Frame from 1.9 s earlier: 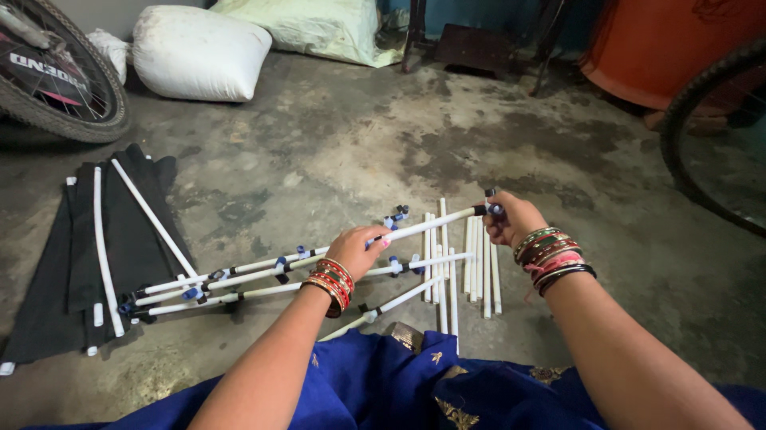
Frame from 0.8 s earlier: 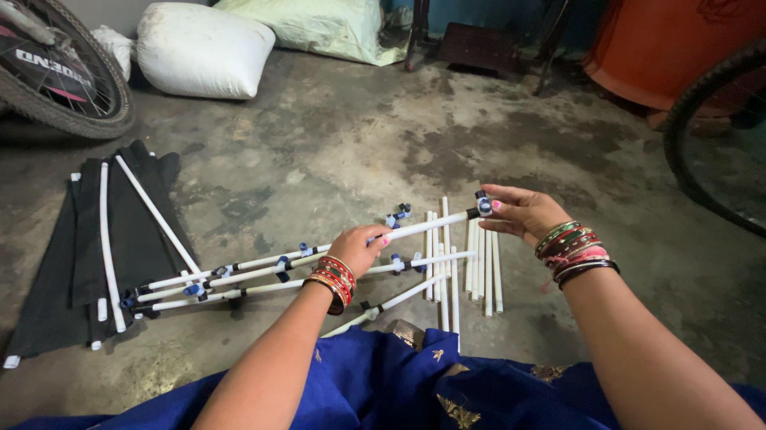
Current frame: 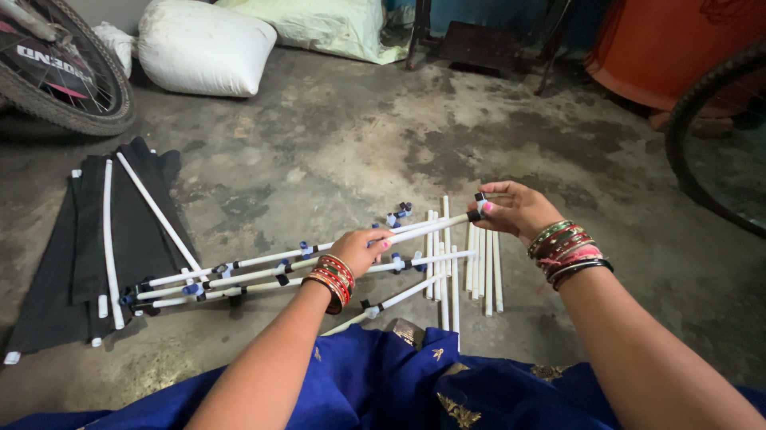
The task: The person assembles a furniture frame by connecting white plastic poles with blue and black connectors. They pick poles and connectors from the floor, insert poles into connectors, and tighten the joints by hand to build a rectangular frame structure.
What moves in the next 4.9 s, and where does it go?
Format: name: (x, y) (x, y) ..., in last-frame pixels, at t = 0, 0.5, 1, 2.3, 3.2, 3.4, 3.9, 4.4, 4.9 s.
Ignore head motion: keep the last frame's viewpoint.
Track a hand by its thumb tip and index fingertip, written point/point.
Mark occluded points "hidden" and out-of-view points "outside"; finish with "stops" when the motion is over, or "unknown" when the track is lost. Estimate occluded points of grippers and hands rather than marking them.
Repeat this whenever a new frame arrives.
long white pole with connectors: (305, 264) (302, 262) (302, 261) (293, 270) (308, 272) (314, 266) (300, 251) (294, 245) (294, 245)
shorter white pole with connectors: (348, 324) (348, 324) (348, 324) (348, 324) (348, 324) (348, 324) (340, 318) (311, 317) (313, 305)
blue and black connector: (480, 208) (468, 206) (474, 205) (451, 233) (458, 230) (456, 219) (433, 200) (416, 193) (416, 193)
left hand: (389, 243)/(393, 238) (386, 245)/(387, 234) (389, 241)/(389, 235) (380, 274)/(371, 247) (372, 277)/(373, 253) (379, 279)/(378, 269) (379, 304)/(382, 295) (368, 293)/(372, 284) (361, 279)/(362, 263)
right hand: (487, 204)/(484, 192) (477, 214)/(469, 186) (487, 197)/(473, 196) (487, 213)/(478, 210) (494, 236)/(480, 244) (490, 236)/(481, 245) (466, 234)/(465, 227) (464, 273)/(460, 261) (431, 276)/(414, 263)

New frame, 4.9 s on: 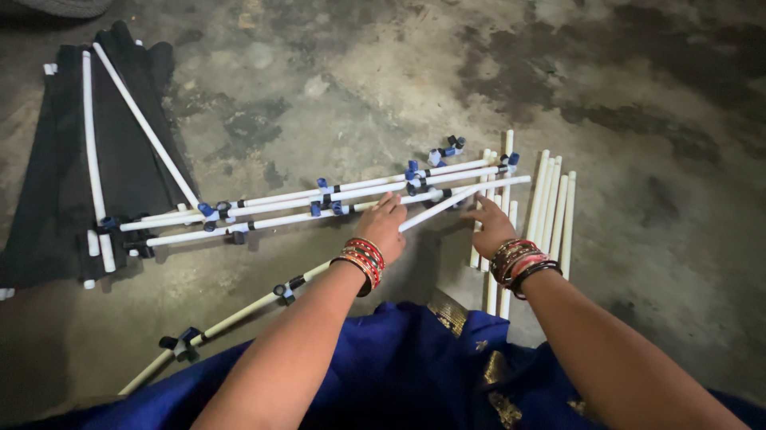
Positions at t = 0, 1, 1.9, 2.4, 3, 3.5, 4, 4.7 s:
shorter white pole with connectors: (341, 260) (353, 253) (345, 261) (349, 260) (369, 238) (372, 240) (386, 239) (361, 232)
blue and black connector: hidden (475, 233) (475, 233) (477, 235) (580, 213) (606, 210) (638, 211) (657, 243)
left hand: (398, 233)/(401, 214) (416, 224)/(416, 213) (409, 233)/(409, 221) (414, 230)/(417, 217) (423, 217)/(450, 191) (429, 220)/(458, 191) (442, 217)/(470, 185) (433, 215)/(464, 192)
right hand: (481, 233)/(461, 215) (522, 194)/(530, 185) (493, 228)/(489, 221) (484, 227)/(488, 221) (572, 168)/(566, 164) (573, 165)/(566, 156) (588, 163)/(583, 150) (571, 170)/(558, 155)

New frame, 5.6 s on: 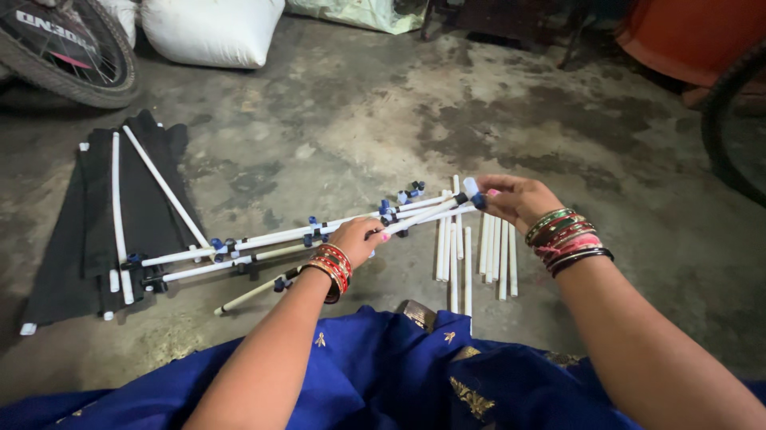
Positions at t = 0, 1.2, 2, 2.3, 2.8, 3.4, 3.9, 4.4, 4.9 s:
shorter white pole with connectors: (347, 251) (350, 248) (304, 198) (309, 185) (303, 190) (300, 186) (298, 180) stops
long white pole with connectors: (309, 246) (309, 246) (309, 246) (309, 246) (309, 246) (309, 246) (309, 246) (324, 252) (317, 260)
blue and black connector: (462, 200) (462, 200) (462, 200) (462, 200) (462, 200) (462, 200) (462, 200) (465, 209) (391, 140)
blue and black connector: (472, 193) (483, 191) (444, 197) (440, 199) (417, 186) (410, 179) (402, 173) stops
left hand: (389, 236)/(386, 234) (402, 234)/(400, 225) (357, 206)/(369, 197) (355, 199)/(370, 190) (334, 196)/(348, 187) (329, 189)/(325, 184) (353, 188)/(350, 181) (390, 232)/(388, 215) (340, 188)/(345, 184)
right hand: (490, 193)/(479, 182) (486, 194)/(482, 181) (479, 213)/(475, 206) (471, 213)/(467, 209) (482, 210)/(472, 209) (490, 214)/(486, 213) (486, 208)/(484, 207) (494, 216)/(490, 217) (492, 231)/(491, 225)

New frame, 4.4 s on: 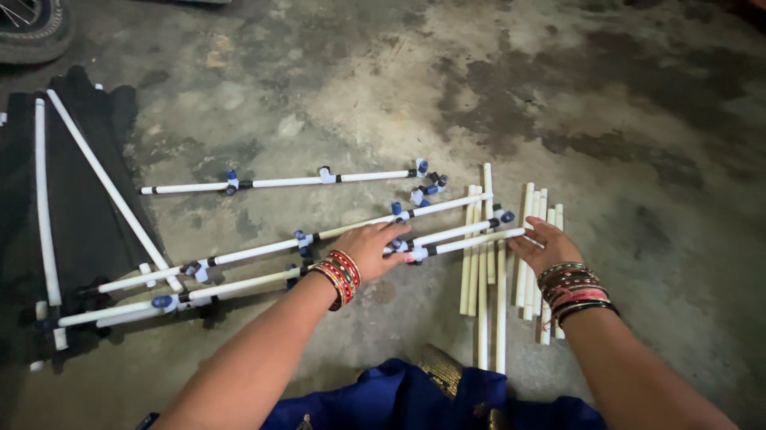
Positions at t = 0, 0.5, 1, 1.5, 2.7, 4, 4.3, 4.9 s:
long white pole with connectors: (293, 274) (302, 236) (246, 233) (238, 250) stops
long white pole with connectors: (323, 272) (316, 278) (315, 280) (307, 265) (296, 257) (327, 265) (320, 270) (324, 271)
blue and black connector: (502, 219) (407, 122) (397, 148) stops
blue and black connector: (437, 183) (437, 183) (437, 183) (437, 183) (501, 152) (571, 187) (561, 202) (560, 199)
left hand: (406, 253)/(403, 229) (343, 187)/(349, 182) (317, 192)/(320, 177) (416, 241)/(411, 212) (394, 223)/(390, 220) (424, 235)/(425, 221) (423, 239)/(424, 226) (428, 243)/(430, 230)
right hand: (537, 223)/(529, 221) (531, 237)/(529, 229) (533, 241)/(530, 230) (528, 211)/(525, 204) (517, 156)/(518, 135) (571, 187)/(571, 168) (565, 198)/(564, 181) (575, 188)/(561, 193)

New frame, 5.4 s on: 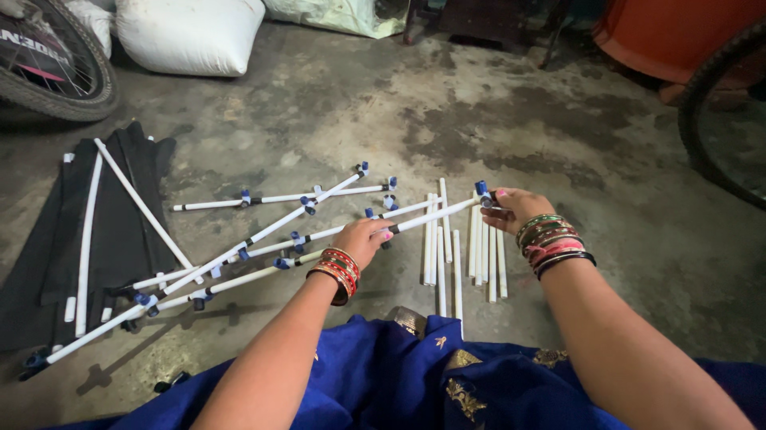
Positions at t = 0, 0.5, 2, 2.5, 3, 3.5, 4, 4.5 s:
right hand: (503, 190)/(491, 187) (510, 192)/(506, 194) (483, 202)/(495, 203) (491, 212)/(488, 192) (477, 215)/(475, 202) (483, 198)/(487, 193) (490, 200)/(487, 190) (495, 201)/(491, 198)

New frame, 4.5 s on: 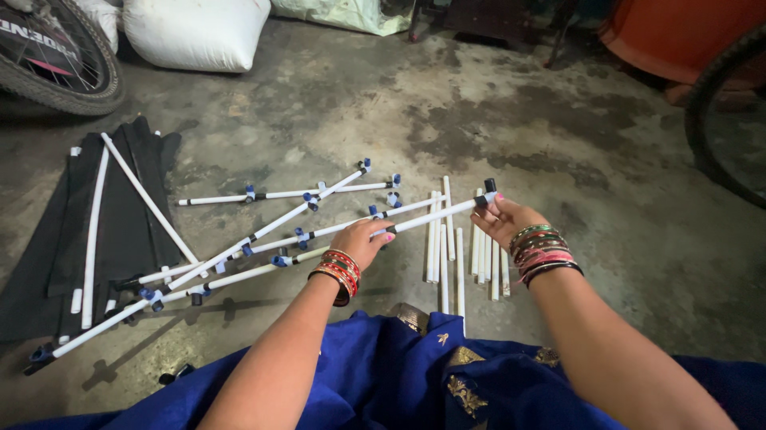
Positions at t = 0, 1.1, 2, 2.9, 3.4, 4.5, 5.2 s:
long white pole with connectors: (309, 254) (309, 257) (312, 263) (311, 269) (303, 273) (280, 274) (280, 274)
blue and black connector: (487, 195) (486, 196) (487, 205) (484, 223) (465, 231) hidden (443, 240)
blue and black connector: (394, 199) (394, 199) (394, 199) (394, 199) (394, 199) (378, 190) (439, 175)
left hand: (392, 236)/(390, 227) (391, 239)/(387, 230) (391, 245)/(392, 237) (382, 261)/(379, 236) (354, 265)/(353, 262) (338, 240)/(337, 225) (336, 239)/(344, 224)
right hand: (500, 198)/(495, 195) (499, 199)/(495, 198) (497, 208)/(495, 203) (503, 222)/(491, 220) (485, 235)/(478, 232) (384, 207)/(381, 189) (445, 184)/(459, 185)

